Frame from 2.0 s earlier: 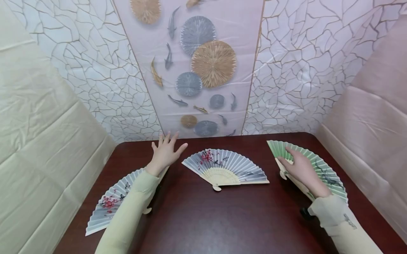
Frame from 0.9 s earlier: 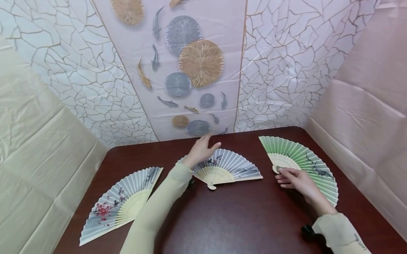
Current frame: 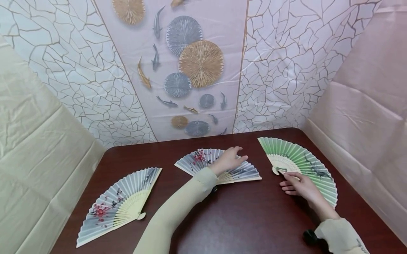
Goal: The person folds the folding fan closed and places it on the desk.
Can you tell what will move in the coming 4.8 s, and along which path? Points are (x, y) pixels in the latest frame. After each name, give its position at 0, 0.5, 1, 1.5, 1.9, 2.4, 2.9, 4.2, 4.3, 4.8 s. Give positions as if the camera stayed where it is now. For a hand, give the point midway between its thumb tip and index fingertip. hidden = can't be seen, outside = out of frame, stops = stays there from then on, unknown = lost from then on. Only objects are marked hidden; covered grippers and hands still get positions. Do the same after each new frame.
green folding fan: (297, 163) (297, 163) (297, 163) (298, 161) (298, 160) (296, 158) (291, 156) (278, 129) (276, 125) (261, 110)
left hand: (248, 151) (259, 156) (266, 159) (274, 161) (284, 168) (284, 172) (284, 174) (259, 143) (257, 140) (244, 127)
right hand: (287, 174) (289, 174) (288, 173) (289, 176) (289, 175) (290, 173) (291, 170) (286, 147) (284, 144) (271, 133)

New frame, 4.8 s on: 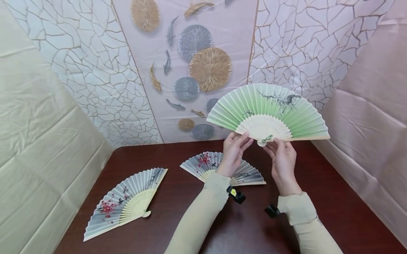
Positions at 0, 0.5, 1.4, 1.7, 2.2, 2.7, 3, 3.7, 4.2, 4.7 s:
green folding fan: (266, 114) (247, 104) (223, 112) (223, 113) (221, 116) stops
left hand: (250, 131) (229, 124) (207, 137) (206, 138) (206, 139) (208, 143) (207, 141) (208, 142) stops
right hand: (276, 137) (265, 129) (247, 138) (247, 139) (245, 140) stops

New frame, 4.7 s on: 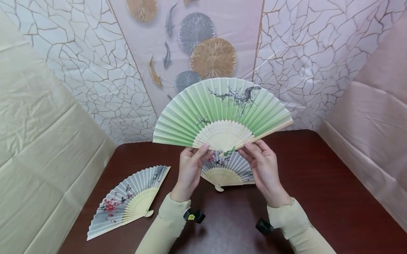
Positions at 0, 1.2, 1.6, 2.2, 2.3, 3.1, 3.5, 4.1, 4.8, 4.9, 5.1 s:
green folding fan: (223, 116) (222, 120) (221, 120) (220, 121) (220, 121) (219, 126) (218, 129) (218, 131) (217, 139) (218, 141) (219, 143)
left hand: (210, 144) (209, 144) (208, 144) (209, 142) (210, 142) (211, 146) (210, 147) (209, 146) (211, 153) (213, 155) (214, 156)
right hand: (249, 140) (247, 142) (246, 142) (246, 142) (246, 142) (242, 144) (240, 146) (238, 144) (236, 151) (236, 153) (235, 154)

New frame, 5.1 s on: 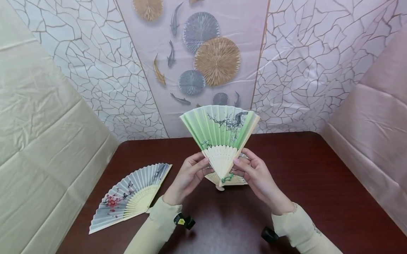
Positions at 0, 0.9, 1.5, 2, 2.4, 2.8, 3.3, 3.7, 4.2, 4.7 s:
green folding fan: (221, 143) (221, 147) (221, 150) (222, 151) (222, 152) (220, 153) (221, 154) stops
left hand: (215, 155) (216, 158) (216, 160) (217, 161) (218, 161) (217, 162) (217, 163) (218, 163) (220, 165) (220, 166)
right hand: (237, 154) (232, 159) (229, 160) (229, 161) (228, 163) (227, 163) stops

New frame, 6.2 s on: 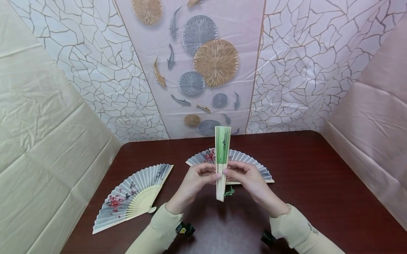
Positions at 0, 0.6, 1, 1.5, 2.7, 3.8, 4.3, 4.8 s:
green folding fan: (221, 162) (222, 163) (223, 163) (223, 164) (223, 166) (224, 169) (229, 178) (237, 176)
left hand: (225, 171) (225, 172) (226, 173) (226, 173) (226, 176) (230, 179) (231, 187) (236, 193)
right hand: (227, 166) (228, 169) (229, 168) (231, 164) (228, 171) (230, 172) (236, 160) (247, 153)

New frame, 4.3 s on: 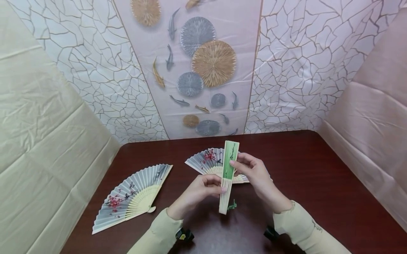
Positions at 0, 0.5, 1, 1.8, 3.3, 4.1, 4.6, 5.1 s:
green folding fan: (228, 177) (235, 174) (259, 161) (284, 155) (300, 162) (298, 168) stops
left hand: (229, 186) (234, 192) (255, 189) (284, 180) (300, 179) (297, 184) stops
right hand: (234, 160) (245, 152) (269, 138) (292, 132) (307, 145) (305, 153) (305, 155) (305, 156)

